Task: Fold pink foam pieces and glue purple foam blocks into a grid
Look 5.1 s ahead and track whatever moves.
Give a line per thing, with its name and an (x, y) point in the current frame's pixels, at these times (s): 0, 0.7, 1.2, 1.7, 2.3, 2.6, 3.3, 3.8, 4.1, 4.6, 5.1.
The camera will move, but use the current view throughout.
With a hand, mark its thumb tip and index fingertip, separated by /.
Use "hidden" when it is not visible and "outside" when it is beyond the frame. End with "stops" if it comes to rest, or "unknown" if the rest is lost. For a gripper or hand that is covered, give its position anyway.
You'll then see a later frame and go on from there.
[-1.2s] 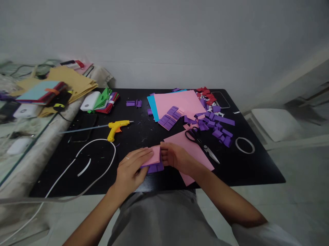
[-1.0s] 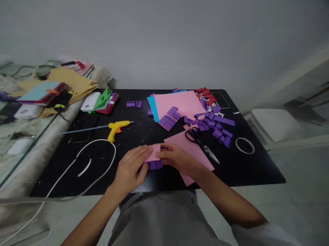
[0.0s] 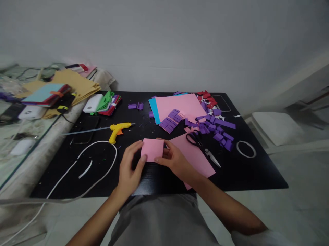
pink card with purple blocks: (152, 150) (154, 153) (160, 153) (157, 147) (155, 148) (153, 151) (153, 151) (150, 152) (157, 152) (155, 150) (160, 149)
pink card with purple and pink blocks: (172, 121) (172, 121) (172, 121) (171, 119) (173, 116) (176, 122) (151, 129) (144, 136) (143, 144) (141, 146) (143, 151)
left hand: (145, 156)/(146, 144) (154, 155)/(150, 153) (147, 152)/(146, 145) (152, 158)/(152, 146) (146, 149)/(148, 140) (149, 137)/(148, 127) (141, 138)/(146, 131) (137, 150)/(143, 140) (144, 158)/(146, 151) (149, 153)/(149, 139) (140, 150)/(141, 138)
right hand: (153, 160)/(155, 141) (153, 158)/(156, 152) (165, 141)/(160, 144) (169, 130)/(172, 118) (177, 113)/(178, 113) (192, 105)/(185, 116) (161, 127)/(156, 123) (153, 153)/(152, 144) (152, 157)/(151, 148) (150, 150)/(152, 136) (167, 134)/(162, 125)

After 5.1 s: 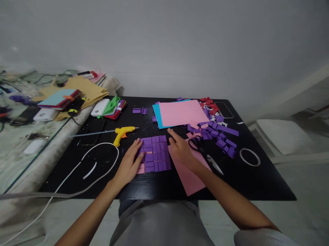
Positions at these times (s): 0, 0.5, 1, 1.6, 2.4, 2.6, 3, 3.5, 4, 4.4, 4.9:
left hand: (143, 154)/(144, 142) (139, 155)/(137, 163) (145, 162)/(148, 156) (103, 218)/(100, 214) (104, 129)/(89, 132) (105, 128)/(90, 132) unknown
right hand: (169, 139)/(165, 130) (176, 139)/(181, 145) (173, 156)/(177, 163) (184, 156)/(186, 160) (190, 154)/(189, 154) (189, 153)/(188, 153) (190, 154)/(189, 154) (190, 154)/(189, 154) (191, 156)/(189, 155) (191, 155)/(190, 155) (193, 155)/(201, 162)

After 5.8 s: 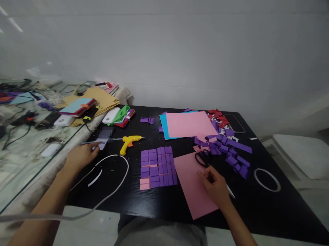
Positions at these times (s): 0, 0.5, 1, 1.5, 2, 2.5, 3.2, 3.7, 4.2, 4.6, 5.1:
left hand: (98, 146)/(99, 143) (90, 142)/(90, 139) (95, 135)/(96, 133) (100, 132)/(101, 129) (98, 132)/(100, 129) (102, 133)/(103, 131) (101, 135)/(102, 134) (102, 140)/(105, 139) (91, 141)/(94, 141) (118, 160)/(111, 164) (131, 166)/(122, 171)

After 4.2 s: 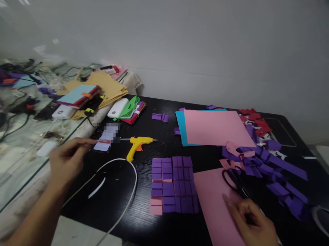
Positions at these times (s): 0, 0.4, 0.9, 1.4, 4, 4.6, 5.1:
smartphone: (107, 137) (107, 137) (107, 137) (107, 137) (102, 136) stops
left hand: (90, 144)/(95, 143) (123, 171)/(115, 175) (140, 181)/(128, 185) (145, 182)/(132, 190) (109, 137)/(99, 123) (119, 172)/(110, 175) (137, 162)/(120, 175)
right hand: (227, 200)/(242, 219) (228, 199)/(241, 216) (229, 198)/(241, 214) (229, 198)/(240, 213) (229, 197)/(240, 212) (221, 201)/(226, 208) (221, 198)/(223, 206)

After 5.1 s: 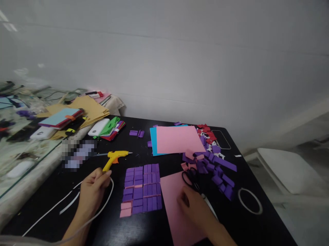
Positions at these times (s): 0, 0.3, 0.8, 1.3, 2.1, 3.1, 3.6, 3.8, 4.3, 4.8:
pink card with purple and pink blocks: (133, 191) (133, 191) (133, 191) (132, 191) (116, 222) stops
large pink sheet: (179, 139) (179, 139) (179, 139) (179, 139) (179, 139) (179, 139) (179, 139) (179, 140) (171, 137) (187, 158)
smaller pink sheet: (179, 208) (179, 208) (175, 207) (176, 203) (172, 217) stops
black-handled scissors: (199, 191) (199, 191) (199, 191) (199, 191) (199, 191) (206, 193) (208, 201) (209, 205) (213, 220) (213, 220)
left hand: (112, 170)/(95, 184) (100, 169)/(91, 187) (80, 240)/(77, 243) (147, 207)/(152, 191) (149, 207)/(151, 187) (148, 207)/(151, 188) (147, 207)/(151, 188) (147, 207)/(151, 189) (147, 208)/(150, 188) (132, 193)/(137, 174)
right hand: (182, 196)/(182, 201) (179, 193)/(183, 201) (179, 197)/(182, 201) (171, 219)/(171, 197) (178, 208)/(178, 193) (209, 191)/(203, 183) (175, 155)/(171, 148) (177, 154)/(172, 153) (185, 142)/(180, 139) (209, 162)/(209, 157)

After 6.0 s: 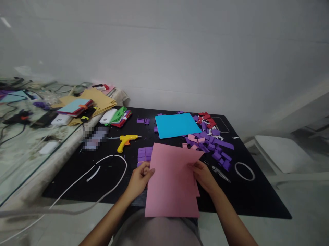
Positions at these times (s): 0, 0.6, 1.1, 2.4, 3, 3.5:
large pink sheet: (173, 180) (174, 185) (171, 190) (174, 181) (169, 185) (168, 178)
left hand: (156, 169)/(154, 170) (154, 171)/(155, 166) (152, 169)/(154, 170) (163, 163)/(161, 164) (162, 166)/(161, 167) (149, 166)/(146, 165)
right hand: (188, 165)/(186, 159) (190, 168)/(190, 168) (196, 163)/(189, 167) (179, 159)/(178, 156) (185, 153)/(174, 158) (193, 162)/(185, 165)

